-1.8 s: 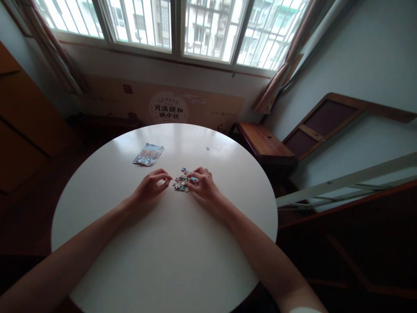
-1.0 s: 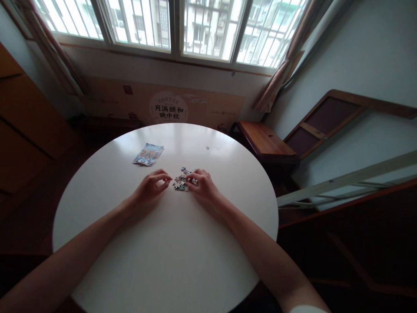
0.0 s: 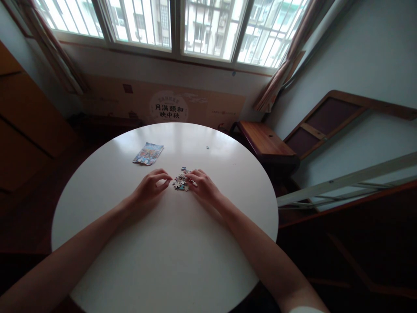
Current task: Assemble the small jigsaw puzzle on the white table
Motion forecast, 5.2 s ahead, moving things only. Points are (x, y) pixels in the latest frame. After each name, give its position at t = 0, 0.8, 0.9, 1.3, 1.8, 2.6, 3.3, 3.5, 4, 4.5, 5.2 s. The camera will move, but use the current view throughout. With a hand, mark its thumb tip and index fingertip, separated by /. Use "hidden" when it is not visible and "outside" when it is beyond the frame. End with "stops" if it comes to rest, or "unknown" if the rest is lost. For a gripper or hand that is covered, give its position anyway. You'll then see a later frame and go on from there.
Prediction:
small jigsaw piece: hidden (186, 176) (181, 177) (177, 181) (178, 180) (178, 180) (178, 180) stops
right hand: (186, 182)/(182, 178) (187, 178)/(186, 176) (183, 179)/(182, 177) (180, 183)/(180, 182) (182, 182)/(181, 182) (183, 183)/(181, 184) stops

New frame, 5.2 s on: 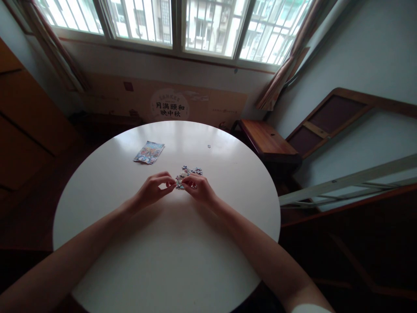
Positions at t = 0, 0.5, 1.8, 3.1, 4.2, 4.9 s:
small jigsaw piece: (179, 183) (179, 183) (178, 182) (165, 177) hidden hidden
left hand: (175, 186)/(176, 187) (175, 186)/(176, 186) (174, 185)/(176, 185) (162, 177)/(166, 173) (181, 153)/(183, 150) (181, 152)/(180, 145)
right hand: (182, 184)/(181, 186) (183, 185)/(181, 185) (182, 185)/(181, 186) (210, 170)/(209, 169) stops

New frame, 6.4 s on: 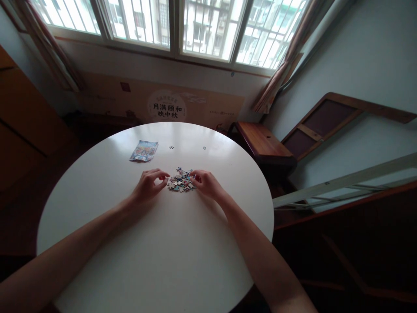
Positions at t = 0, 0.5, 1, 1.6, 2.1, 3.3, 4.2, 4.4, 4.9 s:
left hand: (168, 179)/(169, 179) (171, 189)/(170, 185) (171, 188)/(170, 187) (175, 189)/(174, 186) (172, 188)/(174, 187) stops
right hand: (192, 180)/(189, 177) (186, 184)/(183, 183) (185, 184)/(181, 185) (180, 188)/(180, 190) stops

